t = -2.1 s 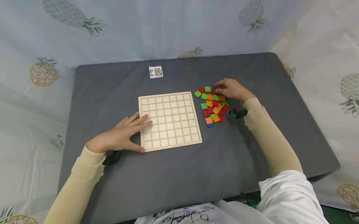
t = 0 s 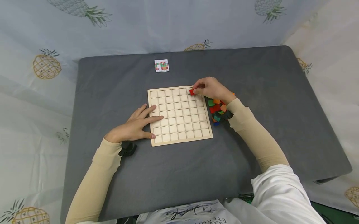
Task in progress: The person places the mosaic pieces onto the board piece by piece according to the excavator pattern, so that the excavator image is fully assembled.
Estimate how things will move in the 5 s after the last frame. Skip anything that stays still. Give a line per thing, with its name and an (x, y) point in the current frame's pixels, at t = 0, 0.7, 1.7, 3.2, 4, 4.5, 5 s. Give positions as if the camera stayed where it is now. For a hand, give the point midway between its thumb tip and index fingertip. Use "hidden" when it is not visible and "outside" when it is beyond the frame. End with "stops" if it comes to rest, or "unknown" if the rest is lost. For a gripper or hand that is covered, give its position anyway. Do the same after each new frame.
light orange square tile: (224, 108) hidden (225, 107) (190, 90) (183, 98) stops
right hand: (193, 90) (192, 97) (224, 99) (191, 88) (183, 96) (183, 96) (199, 85)

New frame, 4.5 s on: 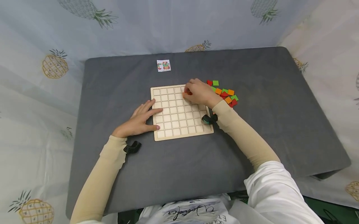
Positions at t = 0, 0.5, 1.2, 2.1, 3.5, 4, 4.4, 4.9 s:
red quarter-circle tile: hidden hidden hidden hidden (182, 88) (178, 94) stops
right hand: (185, 94) (200, 82) (223, 85) (218, 106) (180, 90) (176, 97) stops

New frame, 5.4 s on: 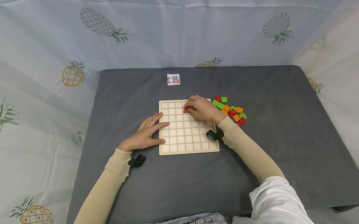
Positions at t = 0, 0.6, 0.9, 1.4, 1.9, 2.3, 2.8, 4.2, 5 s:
green square tile: (224, 100) (224, 100) (224, 100) (224, 100) (224, 100) (224, 100) (224, 99) (206, 105) (202, 116)
right hand: (186, 109) (186, 109) (190, 105) (209, 96) (224, 91) (226, 94) (225, 97) (208, 103) (201, 114)

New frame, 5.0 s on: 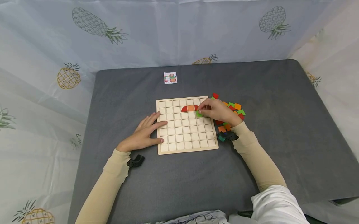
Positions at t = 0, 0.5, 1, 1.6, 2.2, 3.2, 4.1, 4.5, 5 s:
green square tile: hidden hidden hidden hidden (218, 103) (207, 108) (200, 120) stops
right hand: (198, 112) (198, 112) (198, 112) (211, 102) (219, 100) (206, 111) (199, 122) (199, 123) (201, 113)

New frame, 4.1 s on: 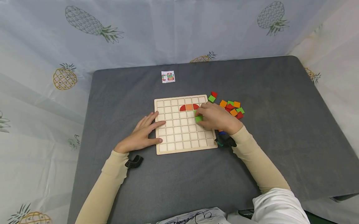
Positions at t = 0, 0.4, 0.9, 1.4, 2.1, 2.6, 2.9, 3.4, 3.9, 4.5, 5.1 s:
green square tile: (211, 98) (211, 98) (211, 98) (211, 98) (213, 101) (201, 108) (196, 112) (192, 119) stops
right hand: (197, 121) (197, 122) (200, 112) (211, 99) (213, 101) (200, 110) (194, 114) (191, 121) (190, 122) (205, 108) (232, 99)

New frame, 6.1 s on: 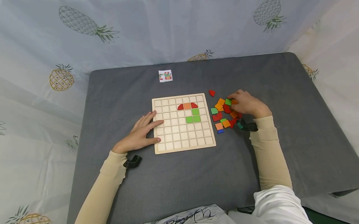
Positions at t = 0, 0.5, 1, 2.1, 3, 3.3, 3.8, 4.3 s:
green square tile: (228, 102) (228, 100) (206, 96) (181, 119) stops
right hand: (231, 102) (230, 99) (209, 94) (180, 117) (185, 113) (185, 114) (197, 107) (217, 102)

